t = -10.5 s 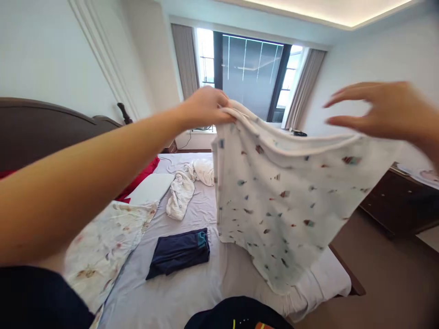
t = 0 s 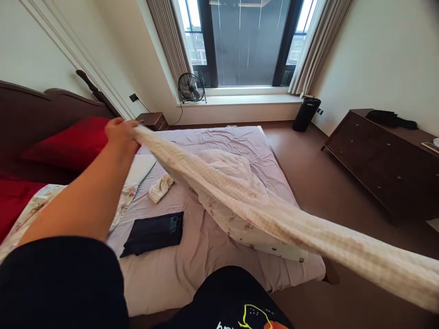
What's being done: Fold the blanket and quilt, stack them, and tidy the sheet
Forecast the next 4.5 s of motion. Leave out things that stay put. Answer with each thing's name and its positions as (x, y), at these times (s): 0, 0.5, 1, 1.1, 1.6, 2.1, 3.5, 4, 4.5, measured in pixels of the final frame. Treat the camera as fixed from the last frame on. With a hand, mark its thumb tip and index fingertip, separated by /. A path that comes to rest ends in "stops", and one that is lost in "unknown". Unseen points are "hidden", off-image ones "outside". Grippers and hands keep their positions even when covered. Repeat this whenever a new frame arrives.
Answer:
pale checked patterned quilt: (230, 196) (231, 203) (231, 207) (234, 205) (236, 196) (235, 203) (184, 234) (121, 285) outside

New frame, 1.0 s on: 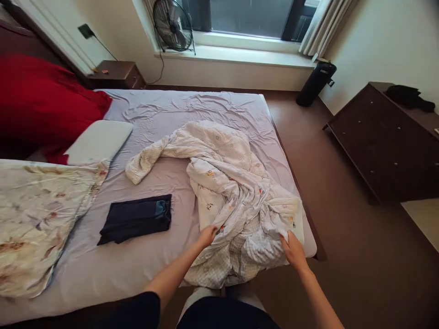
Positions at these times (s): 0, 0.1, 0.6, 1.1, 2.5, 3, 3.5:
pale checked patterned quilt: (226, 192) (230, 189) (238, 180) (236, 194) (149, 246) (42, 326) hidden
right hand: (281, 236)/(281, 238) (287, 246)/(286, 246) (302, 262)/(292, 247) (265, 239)/(264, 245) (130, 268)/(134, 260) (165, 242)/(166, 240) unknown

